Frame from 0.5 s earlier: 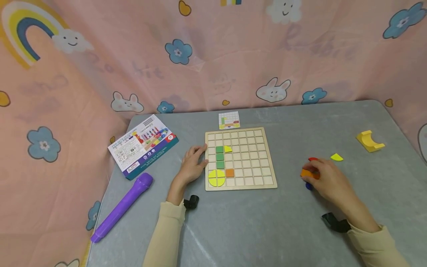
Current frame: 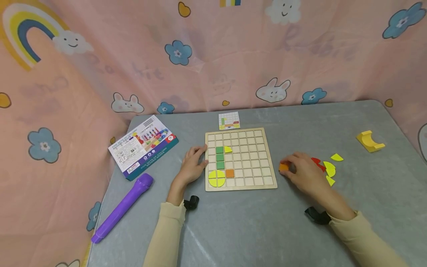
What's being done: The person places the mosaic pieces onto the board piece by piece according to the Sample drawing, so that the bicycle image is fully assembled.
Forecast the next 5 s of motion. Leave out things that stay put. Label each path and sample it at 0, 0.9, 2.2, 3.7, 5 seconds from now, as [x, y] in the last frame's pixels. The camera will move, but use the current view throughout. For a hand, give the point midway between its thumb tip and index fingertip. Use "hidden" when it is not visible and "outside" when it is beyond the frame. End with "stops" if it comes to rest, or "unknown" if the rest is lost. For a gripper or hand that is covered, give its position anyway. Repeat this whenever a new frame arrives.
orange square tile: [284, 168] [239, 172] stops
orange square tile: [315, 179] [315, 179] hidden [261, 166] [248, 172]
right hand: [285, 168] [243, 173] [301, 171] [264, 167] [253, 173]

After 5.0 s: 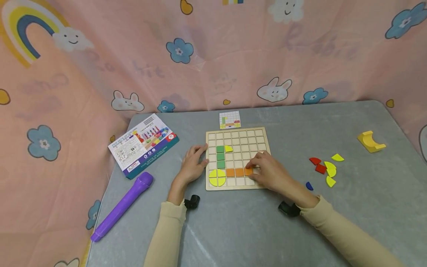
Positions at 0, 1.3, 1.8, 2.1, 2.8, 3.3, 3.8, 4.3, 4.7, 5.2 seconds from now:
blue semicircle tile: [309, 186] [309, 185] [302, 179] [281, 175] [242, 178] stops
right hand: [254, 173] [311, 186] [304, 181] [284, 175] [246, 179] [243, 179] [266, 171] [307, 162] [322, 160] [322, 161]

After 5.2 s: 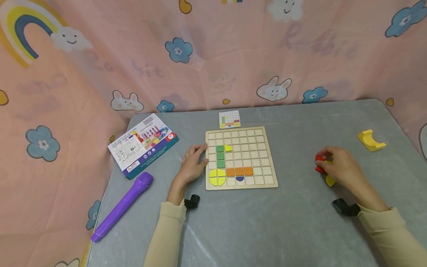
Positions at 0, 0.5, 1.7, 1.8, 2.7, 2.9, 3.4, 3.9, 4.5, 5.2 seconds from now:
red quarter-circle tile: [320, 158] [318, 158] [288, 150] [282, 150] [256, 164] stops
red square tile: [320, 169] [320, 169] [320, 169] [320, 169] [320, 169] [320, 169] [320, 169] [320, 169] [322, 169] [288, 158]
right hand: [322, 160] [320, 161] [291, 152] [284, 151] [261, 160] [260, 161] [278, 159] [312, 162] [322, 168] [290, 157]

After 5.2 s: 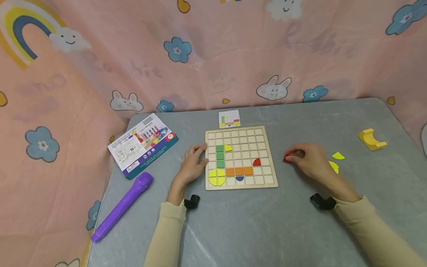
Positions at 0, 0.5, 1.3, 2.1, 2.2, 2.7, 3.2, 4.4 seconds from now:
red square tile: [288, 158] [265, 160] stops
yellow quarter-circle tile: [333, 165] [333, 165] [333, 165] [330, 164] [331, 164] [329, 164] [303, 160] [258, 172]
right hand: [290, 157] [268, 157] [278, 157] [332, 163] [335, 164] [333, 165] [305, 160] [261, 169]

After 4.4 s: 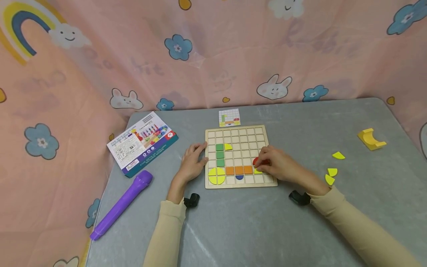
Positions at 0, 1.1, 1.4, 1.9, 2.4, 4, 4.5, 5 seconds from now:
yellow quarter-circle tile: [338, 156] [338, 155] [338, 154] [334, 154] [299, 155] [265, 168] stops
right hand: [261, 168] [319, 153] [339, 154] [333, 154] [301, 154] [269, 168] [269, 169] [292, 170]

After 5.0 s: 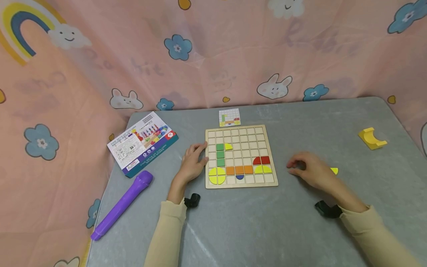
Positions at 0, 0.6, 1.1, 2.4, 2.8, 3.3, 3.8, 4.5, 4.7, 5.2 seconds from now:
yellow quarter-circle tile: [335, 171] [335, 171] [328, 172] [270, 169] [256, 176] [259, 178] stops
right hand: [292, 170] [344, 168] [338, 172] [275, 170] [263, 176] [265, 176] [279, 172] [324, 175] [330, 177] [323, 175]

